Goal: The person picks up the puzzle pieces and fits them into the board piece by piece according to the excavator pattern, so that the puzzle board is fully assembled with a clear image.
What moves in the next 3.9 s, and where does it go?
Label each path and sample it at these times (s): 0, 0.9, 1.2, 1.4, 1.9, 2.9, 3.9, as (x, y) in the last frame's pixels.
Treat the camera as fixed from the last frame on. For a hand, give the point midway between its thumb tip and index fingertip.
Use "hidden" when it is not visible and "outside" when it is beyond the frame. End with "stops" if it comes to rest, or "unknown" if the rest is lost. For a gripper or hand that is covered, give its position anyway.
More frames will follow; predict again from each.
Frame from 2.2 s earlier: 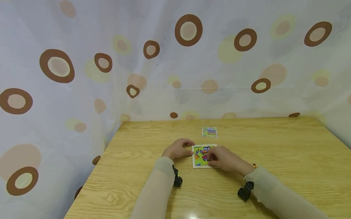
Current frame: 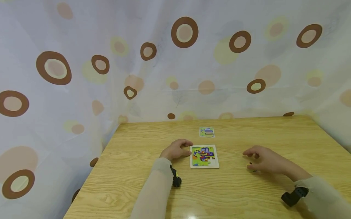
green and red jigsaw puzzle piece: (251, 165) (249, 165) (245, 162) (240, 159) (228, 157) (211, 161) (210, 162)
right hand: (245, 159) (247, 163) (243, 160) (239, 157) (227, 155) (212, 161) (212, 160)

